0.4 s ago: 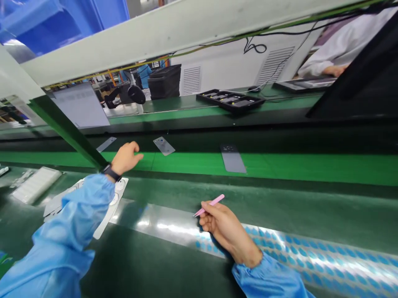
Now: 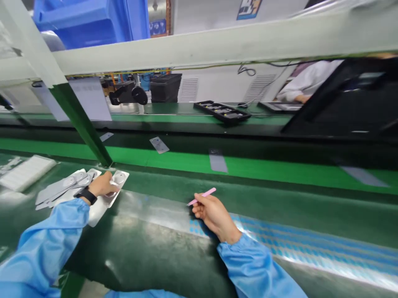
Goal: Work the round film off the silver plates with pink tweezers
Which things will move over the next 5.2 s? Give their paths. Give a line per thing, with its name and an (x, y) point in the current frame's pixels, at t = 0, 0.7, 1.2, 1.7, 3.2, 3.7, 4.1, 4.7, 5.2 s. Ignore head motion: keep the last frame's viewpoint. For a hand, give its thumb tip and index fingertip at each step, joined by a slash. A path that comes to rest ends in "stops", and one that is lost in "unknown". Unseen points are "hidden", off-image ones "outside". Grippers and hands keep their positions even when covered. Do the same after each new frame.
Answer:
pink tweezers: (202, 196) (206, 204) (206, 205) (206, 203) (192, 199) (196, 196) (196, 196) (201, 194) (201, 193)
silver plate: (107, 199) (133, 205) (171, 233) (171, 236) (171, 232) (173, 233) (175, 235) (180, 214) (144, 149)
silver plate: (218, 161) (218, 161) (218, 161) (218, 161) (218, 161) (218, 161) (218, 161) (218, 161) (159, 150)
round blue film: hidden hidden hidden (190, 220) (180, 218) (179, 211) (178, 207) (177, 200) hidden
left hand: (115, 189)/(110, 182) (133, 180)/(132, 178) (173, 221)/(176, 209) (176, 233)/(177, 215) (175, 231)/(178, 224) (174, 230)/(178, 223) (172, 229)/(178, 221) (172, 199)/(177, 194) (158, 155)/(154, 150)
right hand: (189, 193)/(194, 201) (194, 207)/(197, 212) (194, 209)/(197, 213) (193, 204)/(198, 213) (181, 205)/(183, 210) (184, 198)/(186, 205) (184, 197)/(187, 203) (192, 190)/(195, 199) (194, 189)/(195, 199)

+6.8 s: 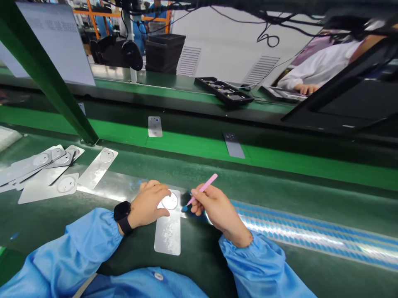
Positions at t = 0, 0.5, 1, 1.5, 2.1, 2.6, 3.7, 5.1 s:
pink tweezers: (203, 189) (188, 183) (188, 183) (188, 184) (194, 180) (194, 180) (232, 182) (208, 181)
silver plate: (168, 222) (166, 220) (166, 219) (168, 220) (173, 223) (172, 228) (117, 119) (117, 119)
silver plate: (234, 145) (234, 145) (234, 145) (234, 145) (234, 145) (234, 145) (196, 125) (171, 218)
round blue film: (185, 209) (175, 202) (175, 202) (175, 202) (174, 202) (172, 202) hidden hidden
left hand: (167, 214)/(171, 197) (168, 216)/(172, 200) (167, 216)/(172, 200) (167, 215)/(174, 207) (166, 213)/(173, 206) (166, 211)/(171, 207) (197, 139)/(193, 134) (168, 215)/(171, 198)
right hand: (187, 189)/(191, 198) (177, 186)/(179, 195) (177, 187)/(179, 194) (177, 188)/(179, 193) (180, 182)/(183, 188) (180, 180)/(184, 187) (225, 177)/(218, 187) (196, 180)/(199, 188)

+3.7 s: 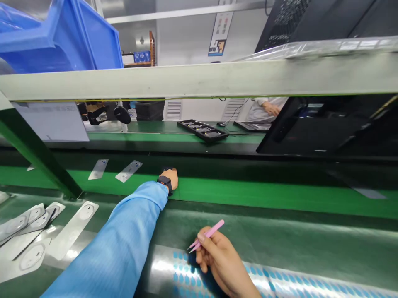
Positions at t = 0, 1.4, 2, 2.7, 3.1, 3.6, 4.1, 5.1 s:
pink tweezers: (207, 235) (189, 233) (177, 238) (174, 237) (174, 238) (173, 238) (177, 234) (180, 231)
silver plate: (168, 171) (147, 297) outside outside outside outside outside (153, 221)
round blue film: hidden hidden (157, 265) (157, 264) (157, 264) (156, 263) (156, 241) (156, 206)
left hand: (179, 180)/(175, 175) (148, 290)/(151, 260) outside/(152, 259) outside/(152, 261) outside/(152, 262) (148, 293)/(156, 271) (147, 287)/(155, 270) (146, 210)/(151, 205)
right hand: (196, 230)/(197, 241) (176, 233)/(181, 243) (162, 238)/(170, 247) (161, 240)/(165, 249) (161, 242)/(164, 249) (161, 244)/(164, 248) (163, 233)/(167, 242) (170, 225)/(174, 234)

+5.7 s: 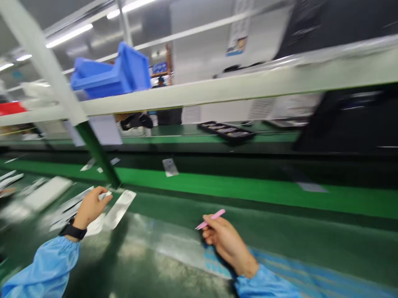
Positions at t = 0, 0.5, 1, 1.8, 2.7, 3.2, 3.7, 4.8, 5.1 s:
pink tweezers: (210, 219) (208, 219) (211, 219) (217, 229) (201, 223) (202, 225) (202, 225) (203, 224) (205, 221)
silver plate: (120, 209) (120, 209) (124, 203) (180, 261) (183, 280) stops
left hand: (112, 196)/(109, 194) (113, 216)/(108, 205) (124, 202)/(125, 184) (176, 252)/(180, 239) (187, 273)/(186, 245) (186, 274)/(184, 247) (186, 273)/(183, 248) (185, 268)/(189, 252) (184, 267)/(188, 250)
right hand: (199, 215)/(204, 224) (195, 217)/(202, 225) (200, 215)/(206, 222) (205, 232)/(210, 237) (189, 224)/(195, 234) (191, 227)/(194, 234) (190, 227)/(194, 235) (192, 226)/(195, 232) (193, 220)/(197, 228)

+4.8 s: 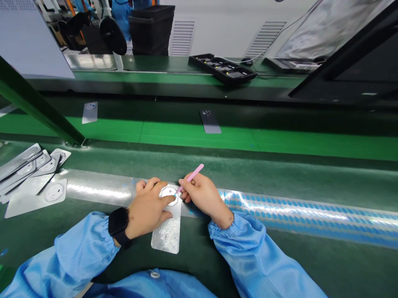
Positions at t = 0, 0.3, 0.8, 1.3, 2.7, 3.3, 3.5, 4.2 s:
pink tweezers: (191, 177) (194, 174) (194, 175) (194, 174) (202, 173) (206, 184) stops
silver plate: (167, 219) (165, 218) (164, 216) (163, 213) (124, 110) stops
silver plate: (210, 121) (210, 121) (210, 121) (210, 121) (176, 106) (160, 224) stops
left hand: (170, 215)/(174, 201) (169, 214)/(174, 199) (168, 213)/(174, 199) (168, 213)/(171, 199) (174, 117)/(172, 112) (150, 202)/(154, 196) (159, 201)/(160, 190) (166, 214)/(168, 196)
right hand: (179, 180)/(182, 185) (181, 175)/(185, 181) (180, 175)/(184, 181) (180, 174)/(185, 181) (194, 169)/(193, 178) (195, 186)/(197, 191) (194, 188)/(197, 191) (191, 188)/(197, 193)

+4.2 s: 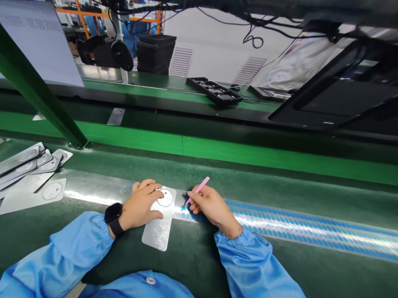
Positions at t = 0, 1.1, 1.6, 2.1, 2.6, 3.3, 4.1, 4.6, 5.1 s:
pink tweezers: (197, 191) (184, 184) (184, 183) (184, 184) (184, 184) (187, 182) (187, 181) (186, 182) (191, 182)
silver plate: (159, 219) (161, 223) (162, 223) (161, 223) (161, 223) (162, 223) (163, 223) (162, 223) (165, 225)
round blue film: (183, 208) (170, 201) (170, 202) (170, 202) (170, 202) hidden hidden hidden (170, 198)
left hand: (160, 217)/(163, 199) (165, 218)/(166, 201) (164, 219)/(166, 201) (164, 219)/(166, 201) (163, 218)/(166, 206) (163, 215)/(168, 205) (163, 215)/(167, 205) (162, 215)/(168, 205) (166, 209)/(169, 193)
right hand: (184, 192)/(189, 197) (172, 186)/(176, 191) (172, 186)/(176, 192) (173, 187)/(176, 192) (173, 187)/(175, 192) (176, 182)/(179, 188) (176, 182)/(177, 190) (175, 183)/(178, 189) (175, 182)/(181, 190)

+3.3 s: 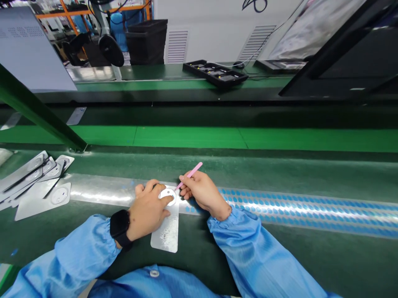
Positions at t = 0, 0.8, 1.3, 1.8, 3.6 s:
pink tweezers: (189, 175) (189, 175) (188, 176) (192, 175) (201, 189)
silver plate: (165, 219) (166, 218) (166, 219) (171, 220) (126, 133)
silver plate: (43, 201) (43, 201) (43, 201) (43, 201) (113, 185)
left hand: (168, 211)/(172, 201) (167, 211)/(171, 200) (167, 211)/(172, 201) (170, 204)/(172, 188) (111, 163)/(109, 151)
right hand: (178, 177)/(181, 183) (178, 177)/(179, 185) (176, 178)/(180, 184) (176, 177)/(183, 184) (189, 193)/(193, 197)

